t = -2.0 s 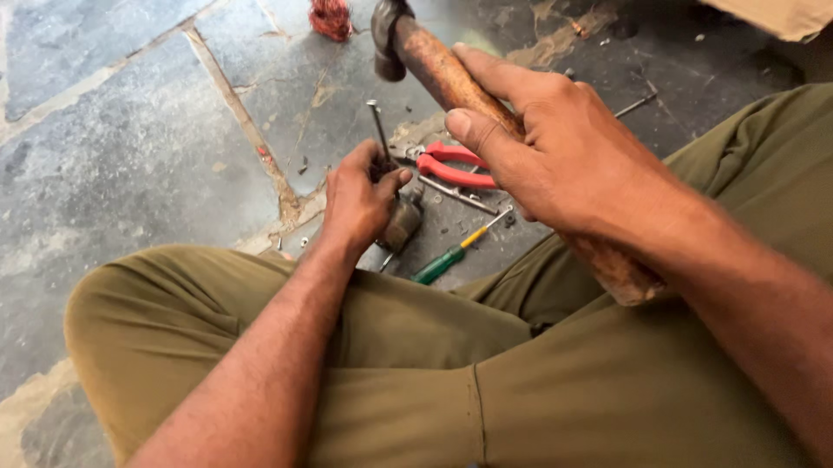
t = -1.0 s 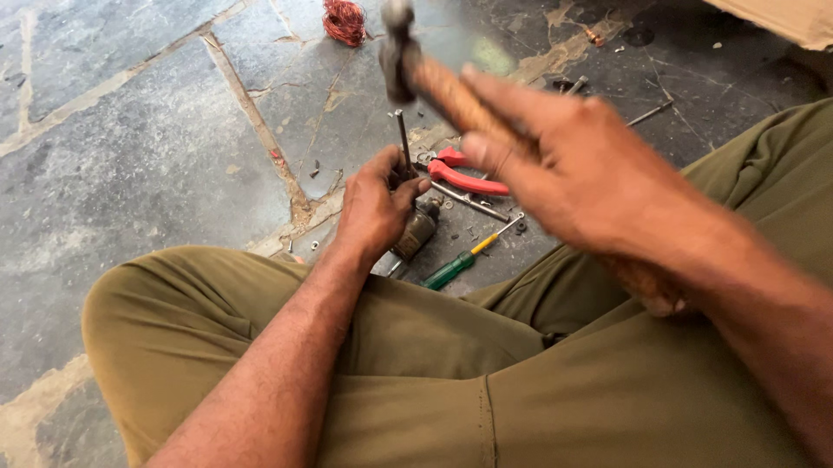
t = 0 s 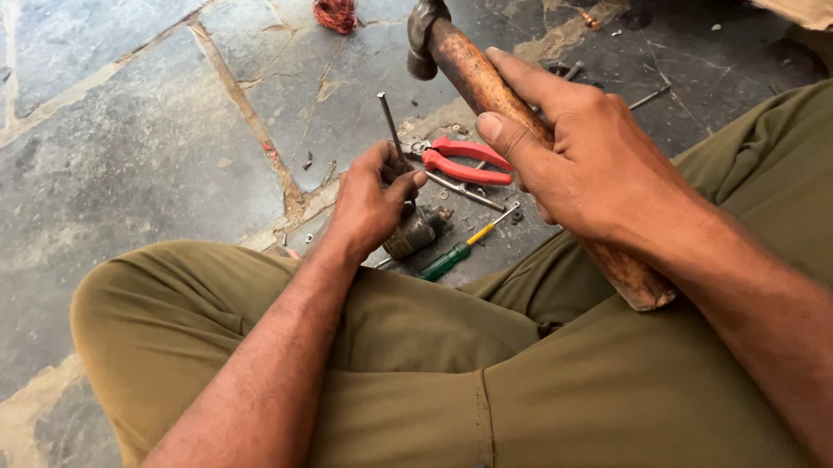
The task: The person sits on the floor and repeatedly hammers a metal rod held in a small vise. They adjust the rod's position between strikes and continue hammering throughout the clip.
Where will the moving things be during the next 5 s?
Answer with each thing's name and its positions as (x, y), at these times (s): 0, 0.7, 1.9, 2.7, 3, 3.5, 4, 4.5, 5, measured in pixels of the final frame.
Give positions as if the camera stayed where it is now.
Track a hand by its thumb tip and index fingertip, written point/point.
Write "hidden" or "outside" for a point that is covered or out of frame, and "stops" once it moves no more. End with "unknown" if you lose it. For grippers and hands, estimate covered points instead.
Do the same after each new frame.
ball-peen hammer with wooden handle: (518, 127) (503, 147) (542, 159) (515, 161) (709, 279) (537, 139) (527, 156) (521, 157) (662, 262)
thin metal punch rod: (396, 140) (411, 156) (411, 154) (414, 178) (415, 182) (403, 174) (400, 172) (410, 180) (412, 181)
left hand: (421, 174)/(405, 177) (430, 185)/(408, 177) (429, 186)/(409, 186) (430, 209)/(413, 202) (429, 214)/(414, 202) (426, 204)/(407, 198) (421, 199)/(399, 199) (427, 211)/(404, 209) (427, 214)/(409, 209)
right hand: (488, 125)/(490, 48) (468, 140)/(468, 62) (495, 151)/(485, 77) (473, 172)/(471, 83) (470, 152)/(462, 86) (480, 126)/(460, 53) (482, 136)/(456, 86) (476, 164)/(459, 74) (490, 148)/(502, 105)

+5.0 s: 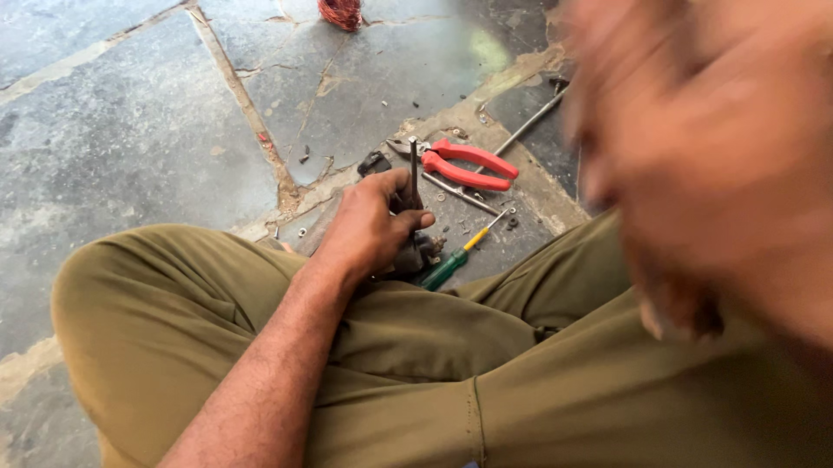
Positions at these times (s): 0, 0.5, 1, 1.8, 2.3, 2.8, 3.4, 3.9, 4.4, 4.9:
ball-peen hammer with wooden handle: (664, 279) (557, 195) (556, 210) (557, 209) (547, 151) (551, 127) (539, 163) (516, 162) (505, 172) (500, 159)
thin metal punch rod: (414, 186) (390, 168) (390, 174) (378, 158) (404, 165) (405, 167) (373, 152) (401, 161) stops
left hand: (427, 219)/(409, 213) (418, 195)/(402, 200) (414, 211)/(398, 209) (406, 185)/(390, 182) (418, 193)/(404, 174) (419, 195)/(406, 172) (400, 176)/(390, 176) (417, 190)/(401, 180) stops
right hand: (500, 158)/(511, 116) (519, 154)/(503, 103) (513, 168)/(497, 124) (517, 169)/(493, 121) (500, 134)/(485, 40) (502, 123)/(485, 70) (504, 153)/(505, 63) (476, 162)/(469, 68) (476, 171)/(478, 94) (453, 169)/(446, 84)

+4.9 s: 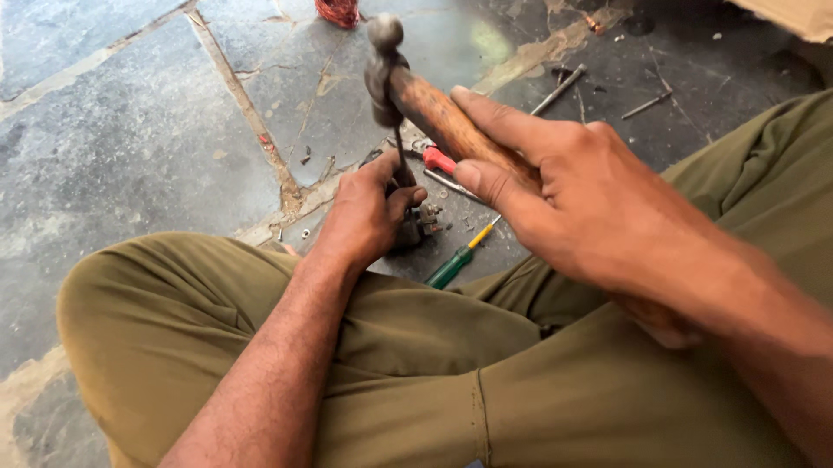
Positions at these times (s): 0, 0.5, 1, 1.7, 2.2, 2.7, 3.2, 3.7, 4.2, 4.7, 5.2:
ball-peen hammer with wooden handle: (501, 162) (521, 149) (568, 122) (490, 132) (406, 134) stops
thin metal punch rod: (402, 162) (404, 159) (405, 163) (399, 162) (407, 188) (431, 142) (450, 165) (441, 176) (430, 142) (474, 144) (463, 165)
cylindrical metal solenoid with studs: (407, 230) (407, 230) (407, 230) (400, 234) (402, 251) (378, 184) (375, 177) (376, 164) (381, 176) (390, 196) (412, 225)
left hand: (419, 192)/(403, 184) (420, 188)/(405, 178) (418, 192)/(401, 184) (406, 245)/(395, 205) (427, 261)/(407, 227) (410, 177)/(406, 170) (424, 170)/(410, 158) (407, 169)/(387, 147) (409, 152)/(422, 154) (426, 185)/(418, 178) (430, 226)/(415, 213)
right hand: (454, 171)/(444, 84) (488, 144)/(497, 43) (493, 102)/(496, 62) (478, 144)/(497, 124) (390, 204)/(393, 156) (451, 112)/(437, 116) (456, 157)/(431, 165) (429, 166)/(414, 164) (433, 145)/(442, 168) (468, 141)/(462, 135) (474, 157)/(474, 143)

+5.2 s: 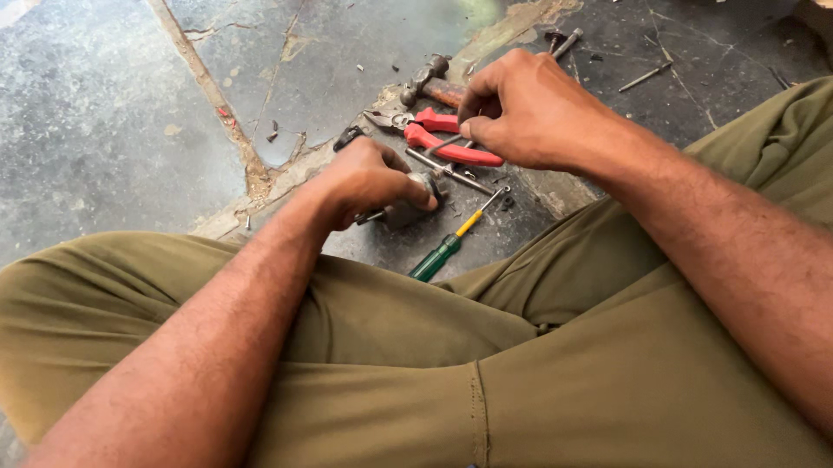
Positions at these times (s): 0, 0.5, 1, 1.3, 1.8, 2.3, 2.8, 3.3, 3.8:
ball-peen hammer with wooden handle: (449, 95) (449, 95) (449, 95) (449, 95) (449, 95) (458, 106) (463, 112) (483, 98) (570, 96)
thin metal punch rod: (458, 138) (428, 102) (423, 118) (423, 112) (431, 104) (411, 108) (400, 115) (409, 105) (406, 109)
cylindrical metal solenoid with studs: (405, 202) (379, 179) (389, 188) (397, 194) stops
left hand: (423, 203)/(407, 191) (389, 202)/(377, 146) (400, 200)/(401, 150) (415, 179)/(407, 147) (423, 148)/(421, 136) (421, 131)/(418, 124) (412, 136)/(406, 137) stops
right hand: (470, 128)/(470, 114) (428, 93)/(436, 83) (415, 103)/(424, 99) (411, 100)/(423, 96) (414, 99)/(426, 100) (419, 93)/(427, 100) (471, 144)/(492, 105) (461, 90)/(472, 84) (532, 65)/outside

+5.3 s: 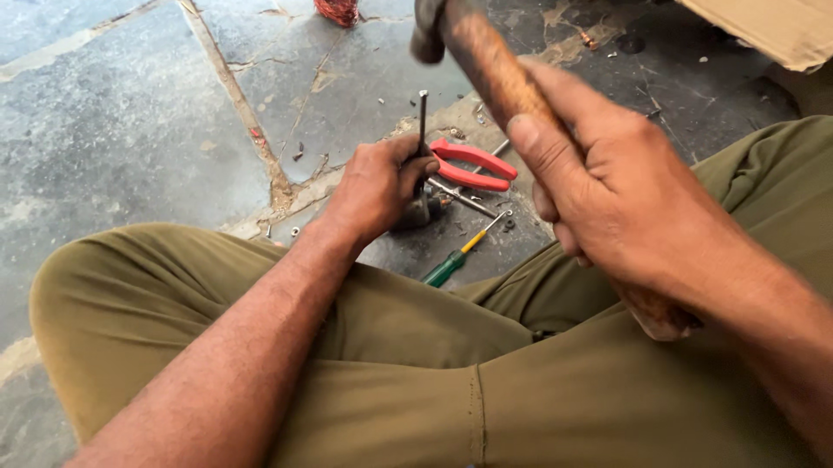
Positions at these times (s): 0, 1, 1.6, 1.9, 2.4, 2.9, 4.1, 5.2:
ball-peen hammer with wooden handle: (540, 130) (600, 153) (658, 252) (618, 161) (730, 157) (576, 154) (552, 144) (552, 144)
thin metal punch rod: (422, 140) (440, 141) (442, 140) (444, 140) (441, 145) (431, 134) (433, 145) (467, 112)
left hand: (432, 162)/(427, 157) (442, 168)/(427, 163) (442, 171)/(428, 164) (441, 169)/(432, 162) (439, 170)/(426, 166) (434, 161)/(420, 162) (420, 188)/(404, 176) (408, 218)/(393, 183)
right hand: (518, 129)/(503, 75) (571, 113)/(554, 70) (547, 139)/(527, 112) (595, 115)/(570, 85) (568, 135)/(548, 111) (538, 130)/(529, 136) (439, 100)/(429, 133) (494, 64)/(471, 99)

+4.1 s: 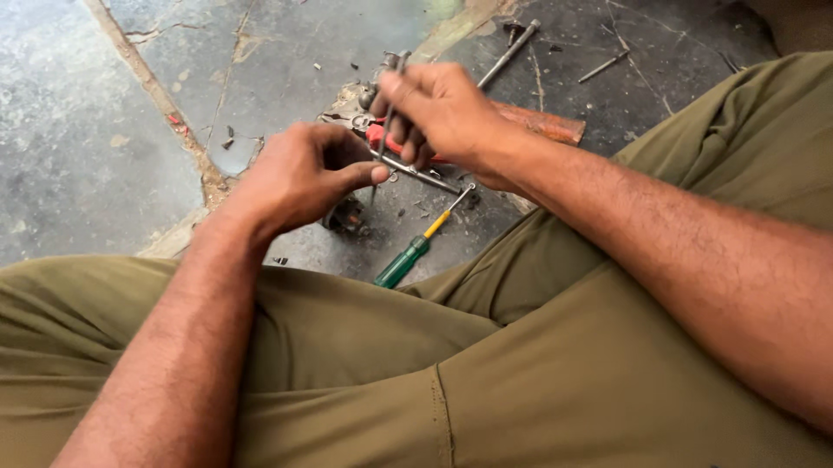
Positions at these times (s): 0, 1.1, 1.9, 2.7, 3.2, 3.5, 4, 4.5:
ball-peen hammer with wooden handle: (508, 118) (508, 118) (508, 118) (508, 118) (508, 118) (508, 118) (448, 126) (470, 116)
thin metal punch rod: (387, 127) (420, 87) (398, 113) (392, 117) (389, 106) (380, 115) (359, 122) (374, 128)
cylindrical metal solenoid with studs: (341, 213) (373, 193) (366, 193) (371, 195) stops
left hand: (377, 177)/(360, 164) (371, 209)/(351, 171) (372, 208)/(359, 164) (377, 196)/(368, 157) (390, 143)/(388, 129) (385, 138)/(388, 128) (381, 143)/(374, 132) (385, 151)/(381, 142)
right hand: (385, 77)/(381, 114) (442, 30)/(423, 72) (399, 65)/(396, 104) (386, 83)/(388, 113) (381, 90)/(385, 90) (377, 108)/(372, 100) (448, 157)/(457, 109) (443, 87)/(450, 97)

